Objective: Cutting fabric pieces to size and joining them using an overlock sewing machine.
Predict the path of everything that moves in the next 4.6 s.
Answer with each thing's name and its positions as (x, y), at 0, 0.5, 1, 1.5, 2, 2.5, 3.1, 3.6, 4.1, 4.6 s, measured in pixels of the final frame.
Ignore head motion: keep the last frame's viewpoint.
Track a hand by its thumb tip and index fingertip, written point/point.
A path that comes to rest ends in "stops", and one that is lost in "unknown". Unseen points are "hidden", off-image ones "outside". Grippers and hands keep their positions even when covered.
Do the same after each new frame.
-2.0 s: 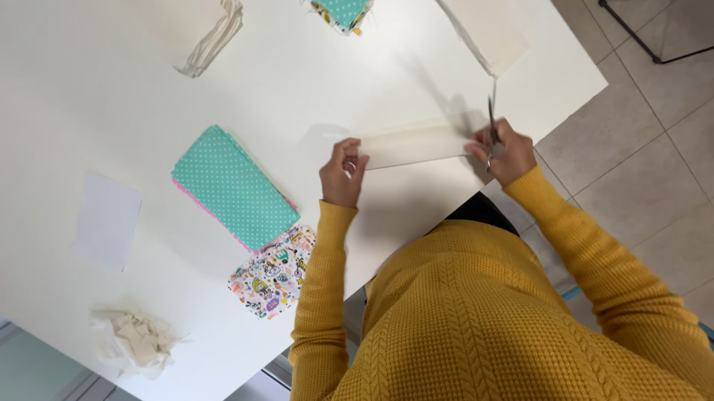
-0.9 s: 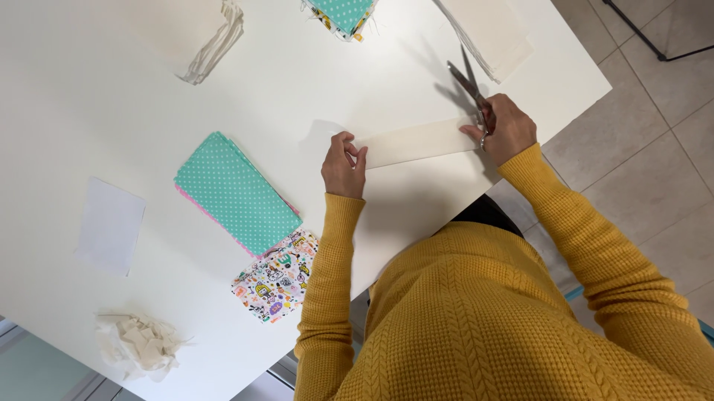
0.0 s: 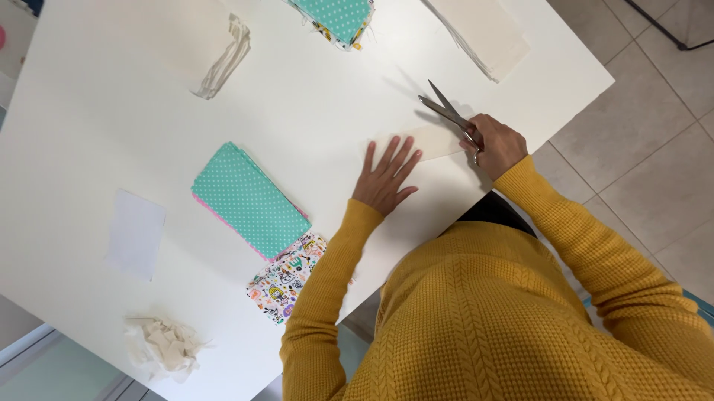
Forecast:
metal scissors: (460, 121) (407, 86) (466, 192) (453, 229) (451, 219) (450, 213) (448, 210) (446, 208) (450, 204) (447, 202)
cream fabric piece: (422, 144) (415, 145) (413, 131) (419, 132) (419, 131) (418, 134) (420, 142) (418, 144) (423, 156) (421, 160)
left hand: (418, 190)/(418, 149) (435, 226)/(424, 182) (412, 177)/(427, 147) (437, 168)/(437, 130) (439, 174)/(434, 131) (439, 176)/(428, 130) (441, 186)/(432, 139) (441, 189)/(429, 142) (443, 203)/(429, 156) (443, 204)/(426, 156)
right hand: (462, 141)/(473, 131) (427, 86)/(434, 88) (467, 223)/(463, 217) (461, 257)/(450, 262) (462, 245)/(440, 249) (462, 237)/(446, 246) (465, 234)/(439, 240) (456, 232)/(444, 240) (469, 226)/(442, 236) (456, 226)/(443, 235)

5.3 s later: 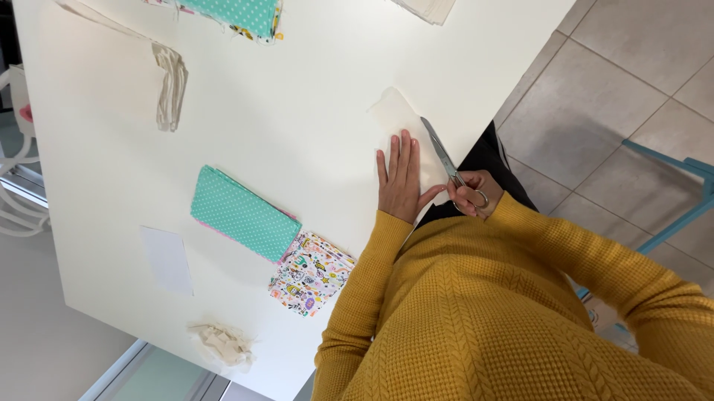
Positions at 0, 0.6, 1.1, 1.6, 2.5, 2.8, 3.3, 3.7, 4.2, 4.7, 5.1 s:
metal scissors: (448, 165) (440, 147) (436, 135) (469, 95) outside outside outside outside outside outside outside
cream fabric piece: (413, 143) (408, 146) (404, 144) (392, 155) (312, 2) outside stops
cream fabric piece: hidden hidden hidden hidden (141, 117) (141, 117) (105, 104) (100, 107) (100, 95) (103, 92) (101, 100)
left hand: (445, 185)/(410, 141) (444, 187)/(410, 142) (446, 189)/(413, 144) (397, 131)/(363, 103) outside outside (171, 115)/(156, 113) (171, 112)/(153, 110) (169, 102)/(159, 102) (167, 102)/(160, 103) (142, 100)/(144, 96)
right hand: (457, 187)/(454, 199) (447, 169)/(449, 182) (439, 152)/(443, 167) (448, 134)/(457, 130) (402, 39)/(415, 23) (414, 1)/outside outside outside outside outside (422, 47)/outside

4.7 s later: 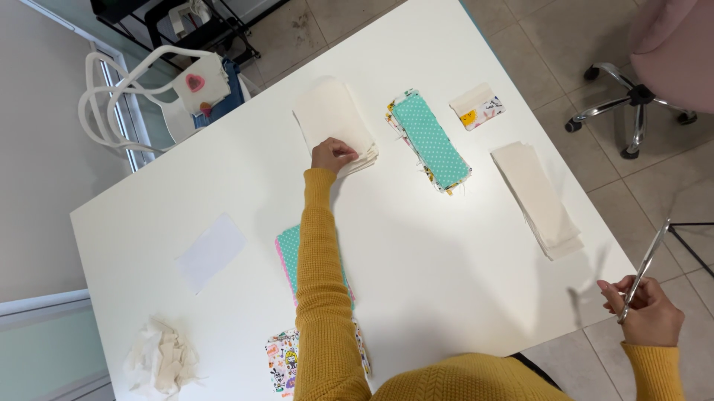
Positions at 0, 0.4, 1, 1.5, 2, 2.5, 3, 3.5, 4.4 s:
metal scissors: (644, 270) (616, 276) (532, 294) (570, 340) (565, 328) (563, 320) (562, 317) (577, 349) (551, 337)
cream fabric piece: (331, 119) (339, 127) (488, 311) (511, 313) (502, 322) (506, 319) (507, 318) (504, 317) (495, 309)
left hand: (355, 157)/(351, 153) (360, 149)/(361, 148) (483, 278)/(490, 266) (461, 322)/(462, 313) (456, 307)/(449, 295) (463, 295)/(457, 284) (465, 295)/(461, 283) (498, 377)/(518, 343) (489, 350)/(492, 309)
right hand: (603, 286)/(619, 292) (572, 290)/(591, 270) (508, 309)/(523, 293) (556, 339)/(559, 329) (547, 344)/(567, 345) (550, 339)/(571, 342) (549, 336)/(569, 338) (562, 362)/(568, 362) (545, 354)/(549, 352)

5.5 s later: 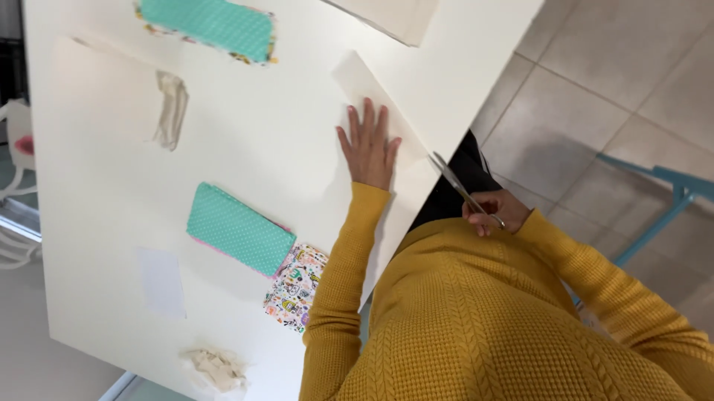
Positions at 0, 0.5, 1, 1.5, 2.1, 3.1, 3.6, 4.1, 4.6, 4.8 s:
metal scissors: (462, 190) (455, 175) (448, 179) (447, 168) (447, 171) (451, 166) (444, 160) (437, 143) (433, 148) (428, 140)
cream fabric piece: (382, 111) (381, 98) (382, 97) (384, 98) (388, 102) (400, 121) (400, 126) (400, 126) (395, 130) (394, 128)
left hand: (399, 140)/(385, 108) (409, 151)/(391, 110) (409, 150)/(382, 108) (410, 152)/(382, 110) (414, 156)/(385, 113) (428, 173)/(397, 131) (431, 180)/(401, 137) (431, 180)/(402, 136) (422, 155)/(387, 112) (422, 155)/(384, 111)
right hand: (467, 219)/(468, 218) (462, 201)/(449, 208) (459, 200)/(441, 208) (461, 186)/(442, 201) (462, 193)/(448, 207) (461, 187)/(451, 203) (452, 180)/(449, 196) (453, 158)/(444, 181) (443, 165)/(447, 179) (440, 154)/(440, 172)

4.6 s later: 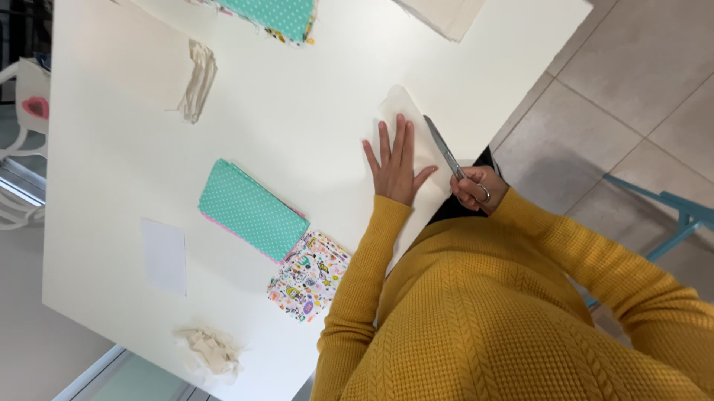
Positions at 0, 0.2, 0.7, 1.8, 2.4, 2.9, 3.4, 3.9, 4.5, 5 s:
metal scissors: (453, 163) (450, 154) (443, 141) (449, 72) (449, 81) stops
cream fabric piece: (417, 143) (416, 141) (411, 141) (418, 148) outside outside stops
narrow teal dotted fabric stack: (266, 16) (266, 16) (266, 16) (266, 16) (266, 16) (220, 19) (288, 62) (324, 141) (338, 153) (338, 153)
small rainbow print fabric pouch: hidden hidden hidden outside outside outside outside outside outside (321, 44)
left hand: (439, 168)/(408, 123) (439, 168)/(406, 122) (439, 168)/(407, 123) (396, 113)/(390, 108) outside outside (368, 87)/(337, 60) (344, 84)/(318, 63) outside (313, 50)/(299, 27)
right hand: (459, 179)/(461, 193) (457, 168)/(455, 186) (444, 154)/(451, 170) (477, 96)/(470, 80) (429, 61)/(440, 46) outside (400, 11)/outside outside outside outside

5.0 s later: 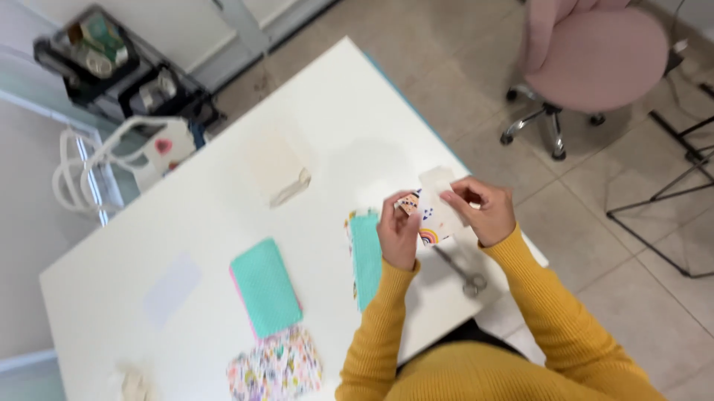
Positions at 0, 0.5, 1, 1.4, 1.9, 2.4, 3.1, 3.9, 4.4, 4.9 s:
small rainbow print fabric pouch: (432, 209) (405, 267) (389, 258) (393, 252) (404, 254) (396, 251) (395, 230) (359, 224) (403, 274) (391, 267)
left hand: (413, 210)/(412, 195) (362, 242)/(376, 247) (368, 241)/(364, 232) (388, 235)/(385, 232) (393, 234)/(389, 218) (384, 228)/(384, 219) (372, 218)/(369, 210) (336, 209)/(336, 202) (383, 244)/(384, 240) (377, 244)/(378, 240)
right hand: (446, 195)/(450, 193) (424, 232)/(427, 223) (408, 237)/(406, 229) (399, 231)/(397, 224) (405, 231)/(408, 224) (410, 235)/(410, 215) (424, 232)/(416, 222) (410, 249)/(408, 246) (409, 247)/(405, 234) (452, 235)/(449, 229)

